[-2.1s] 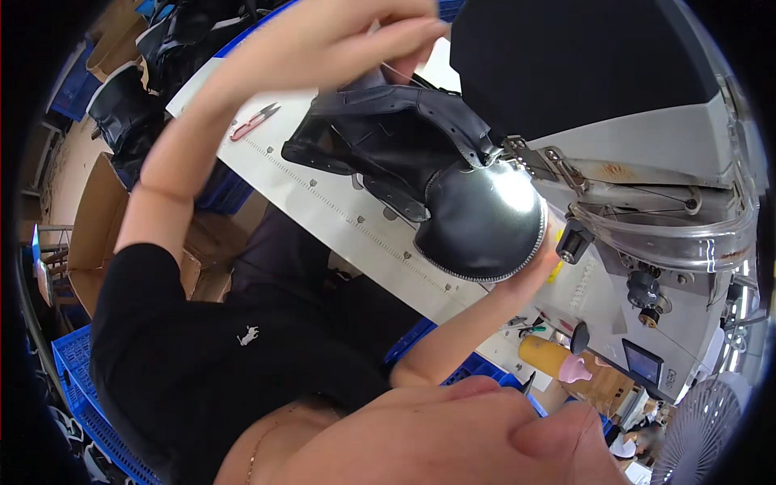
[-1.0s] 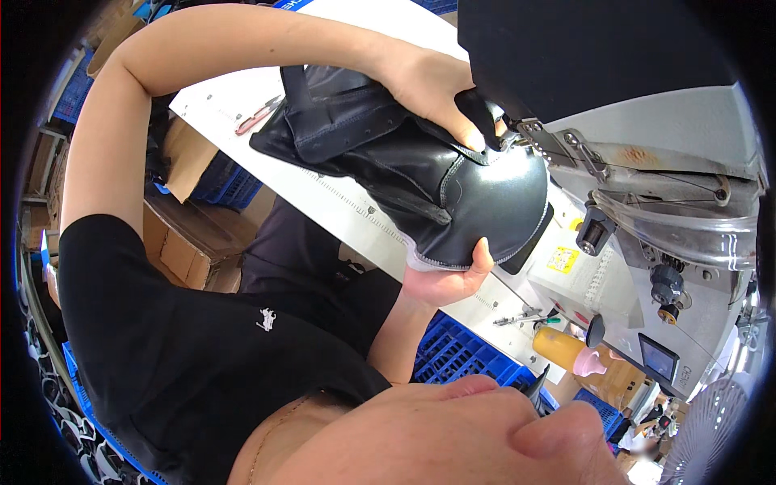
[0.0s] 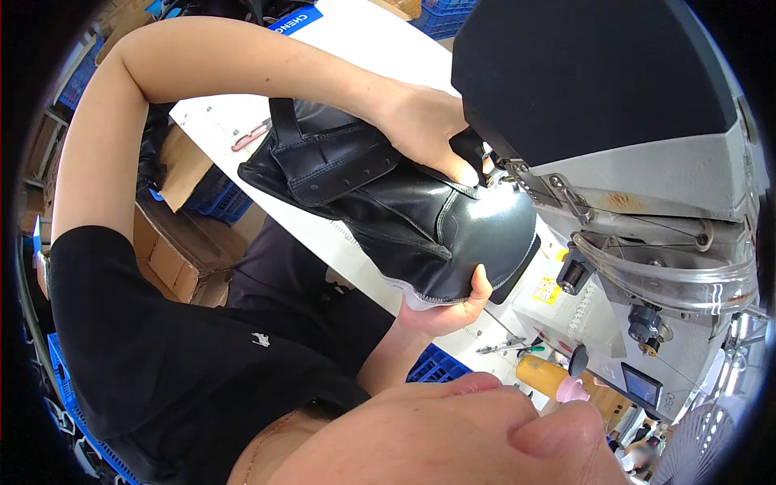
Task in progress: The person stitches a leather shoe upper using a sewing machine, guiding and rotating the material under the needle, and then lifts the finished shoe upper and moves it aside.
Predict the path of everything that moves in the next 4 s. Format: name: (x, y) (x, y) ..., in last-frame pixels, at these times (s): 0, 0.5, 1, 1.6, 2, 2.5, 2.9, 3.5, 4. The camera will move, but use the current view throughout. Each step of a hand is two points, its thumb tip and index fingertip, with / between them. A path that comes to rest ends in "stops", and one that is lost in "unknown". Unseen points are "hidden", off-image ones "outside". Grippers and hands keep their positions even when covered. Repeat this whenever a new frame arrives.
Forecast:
black leather shoe upper: (400, 200) (402, 206) (399, 204) (404, 208) (424, 251) (449, 263) (450, 259) (455, 257) (447, 260)
left hand: (480, 184)/(472, 165) (470, 184)/(473, 160) (467, 185)/(471, 163) (473, 183)/(483, 153) (464, 175)/(455, 174) (464, 195)/(455, 206) (475, 189)/(470, 197) (476, 188)/(473, 203) (480, 179)/(484, 187)
right hand: (485, 272)/(479, 233) (495, 271)/(487, 235) (496, 271)/(490, 235) (503, 266)/(497, 230) (546, 258)/(549, 247) (502, 208)/(514, 199) (508, 210)/(513, 194) (511, 209)/(511, 198) (511, 204)/(516, 192)

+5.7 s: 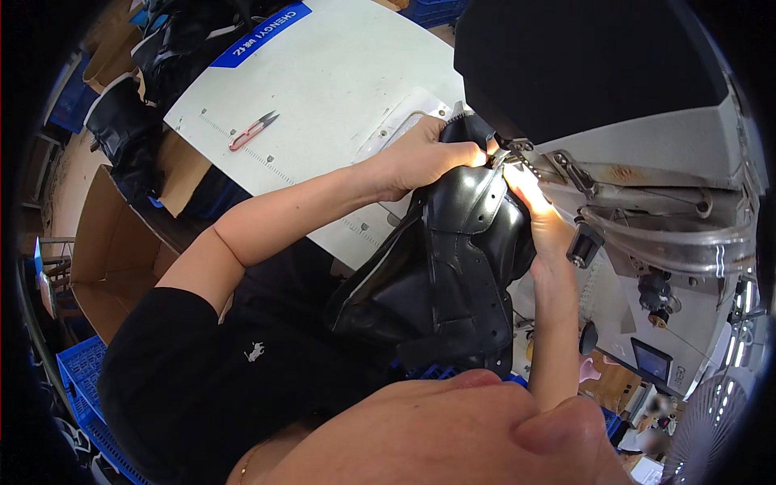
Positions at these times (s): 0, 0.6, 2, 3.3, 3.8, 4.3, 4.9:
black leather shoe upper: (458, 242) (502, 196) (468, 176) (474, 182) (492, 188) stops
left hand: (481, 154)/(488, 158) (475, 205)/(471, 204) (468, 163)/(480, 157) (471, 164)/(484, 158) (468, 164)/(473, 172) (475, 167)/(487, 156) (472, 164)/(482, 158)
right hand: (514, 178)/(513, 170) (632, 368)/(619, 356) (497, 224)/(501, 189) (500, 231)/(506, 194) (665, 408)/(666, 399) (685, 392)/(686, 381) (673, 393)/(676, 379)

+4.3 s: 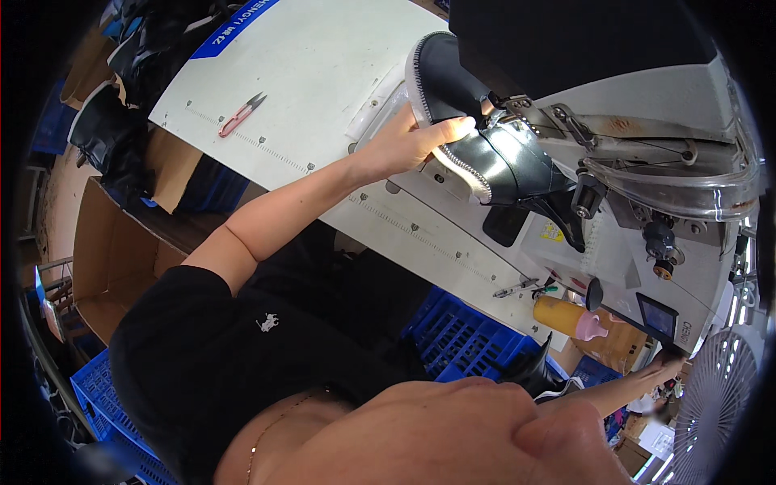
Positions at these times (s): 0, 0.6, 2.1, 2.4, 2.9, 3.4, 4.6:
black leather shoe upper: (495, 145) (494, 149) (446, 126) (441, 123) (456, 135) stops
left hand: (472, 127)/(482, 117) (469, 125)/(477, 118) (448, 168)/(453, 146) (448, 165)/(455, 152) (441, 163)/(450, 154) (418, 139)/(434, 119) (420, 142)/(430, 122)
right hand: (690, 351)/(690, 340) (678, 352)/(680, 337) (505, 156)/(515, 150) (498, 141)/(509, 139) (564, 216)/(554, 224) (524, 172)/(535, 162) unknown

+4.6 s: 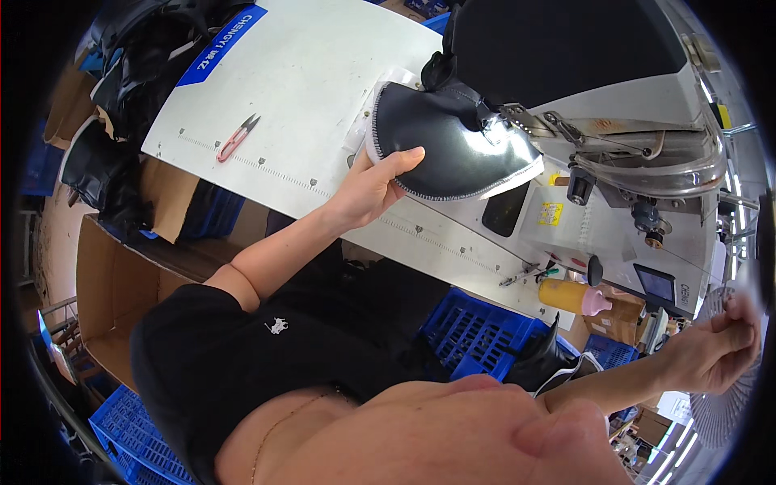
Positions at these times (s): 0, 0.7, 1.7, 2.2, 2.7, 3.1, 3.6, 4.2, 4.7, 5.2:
left hand: (419, 149)/(424, 127) (404, 134)/(414, 117) (421, 157)/(423, 135) (422, 168)/(426, 142) (410, 160)/(411, 134) (429, 170)/(431, 144) (418, 158)/(419, 132) (414, 158)/(419, 134) (420, 155)/(420, 130) (433, 157)/(437, 135)

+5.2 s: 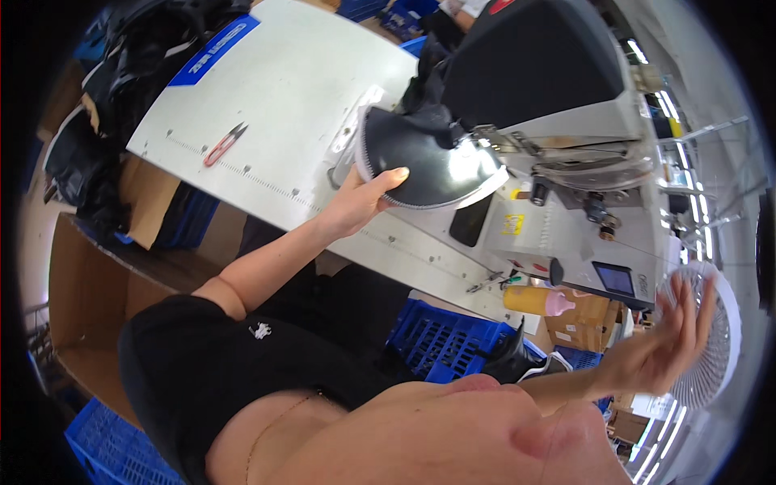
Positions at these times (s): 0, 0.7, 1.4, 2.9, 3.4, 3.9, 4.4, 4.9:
black leather shoe upper: (427, 155) (416, 156) (412, 156) (412, 154) (411, 157) (408, 154) (411, 149) (413, 156)
left hand: (406, 171)/(409, 152) (386, 168)/(389, 147) (379, 172)/(378, 143) (393, 185)/(396, 166) (392, 186)/(391, 162) (391, 185)/(394, 168) (395, 179)/(395, 154) (395, 179)/(395, 157)
right hand: (688, 326)/(685, 297) (650, 320)/(649, 315) (653, 309)/(651, 304) (460, 153)/(468, 147) stops

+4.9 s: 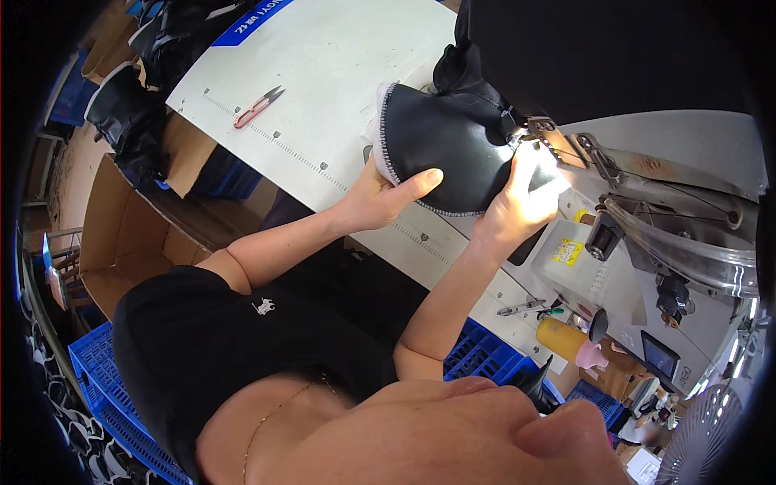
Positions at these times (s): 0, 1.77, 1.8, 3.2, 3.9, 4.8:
black leather shoe upper: (463, 143) (493, 147) (494, 148) (514, 184) (509, 188) (504, 185)
left hand: (433, 169)/(440, 141) (483, 112)/(490, 104) (484, 112)/(490, 102) (497, 110)/(499, 113) (500, 112)/(485, 115) (497, 108)/(478, 109)
right hand: (523, 145)/(535, 149) (526, 153)/(536, 155) (526, 153)/(536, 155) (503, 168)/(548, 170) (506, 171)/(538, 175) (511, 167)/(543, 168)

